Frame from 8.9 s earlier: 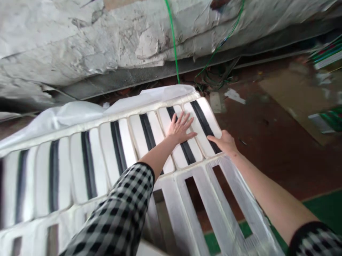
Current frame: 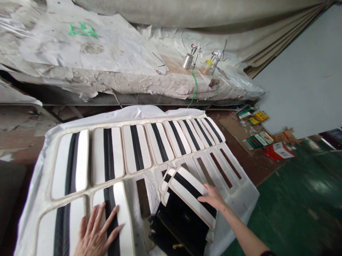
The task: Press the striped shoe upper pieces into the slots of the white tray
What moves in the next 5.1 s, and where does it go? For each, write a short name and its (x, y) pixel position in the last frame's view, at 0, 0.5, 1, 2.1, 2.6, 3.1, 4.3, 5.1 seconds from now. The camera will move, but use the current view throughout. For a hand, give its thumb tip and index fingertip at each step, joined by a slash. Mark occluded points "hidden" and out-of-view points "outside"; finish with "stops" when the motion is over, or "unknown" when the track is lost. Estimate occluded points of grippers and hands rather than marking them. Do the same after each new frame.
white shoe upper piece with black stripe: (193, 195) (196, 194) (201, 203) (232, 170) hidden hidden (147, 206) (150, 209)
white shoe upper piece with black stripe: (170, 176) (171, 175) (173, 177) hidden hidden (220, 176) stops
white shoe upper piece with black stripe: (164, 186) (166, 185) (168, 186) hidden hidden (224, 167) stops
right hand: (200, 199)/(202, 187) (200, 199)/(198, 188) (206, 204)/(210, 200) (238, 171)/(236, 171) unknown

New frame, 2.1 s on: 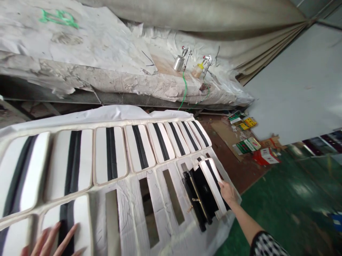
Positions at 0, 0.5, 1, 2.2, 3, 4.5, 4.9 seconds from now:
white shoe upper piece with black stripe: (215, 181) hidden hidden (104, 230) (112, 232) (103, 237) (98, 238)

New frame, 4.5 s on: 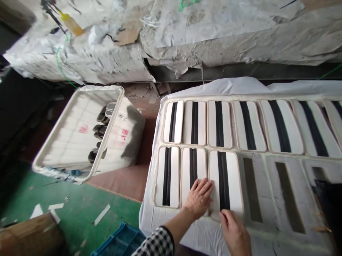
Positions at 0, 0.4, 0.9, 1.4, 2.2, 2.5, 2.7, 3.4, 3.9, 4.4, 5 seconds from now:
left hand: (213, 200)/(215, 187) (158, 198)/(153, 194) (153, 203)/(152, 208) (146, 194)/(150, 203) (150, 192)/(154, 201) (151, 192)/(154, 199) (151, 193)/(152, 201) (149, 191)/(150, 191) (149, 195)/(152, 189) (150, 199)/(152, 191) (150, 205)/(154, 197)
right hand: (220, 214)/(220, 215) (193, 198)/(193, 201) (171, 198)/(167, 195) (168, 198)/(165, 192) (156, 189)/(147, 185) (156, 189)/(150, 187) (153, 188)/(150, 187) (152, 186)/(152, 189) (153, 187)/(149, 186) (156, 190)/(151, 187) (167, 202)/(159, 194)

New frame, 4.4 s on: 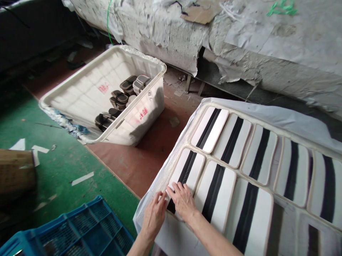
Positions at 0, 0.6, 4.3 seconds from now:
white shoe upper piece with black stripe: (247, 218) (247, 218) (258, 226)
left hand: (164, 201)/(167, 193) (162, 209)/(168, 201) (248, 214)/(257, 200)
right hand: (173, 195)/(168, 188) (184, 216)/(178, 203) (276, 239)/(274, 233)

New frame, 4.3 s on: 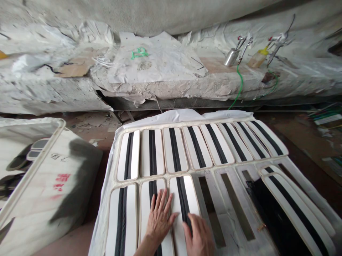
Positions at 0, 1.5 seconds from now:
left hand: (175, 211)/(172, 194) (179, 226)/(176, 200)
right hand: (187, 218)/(191, 210) (197, 246)/(192, 247)

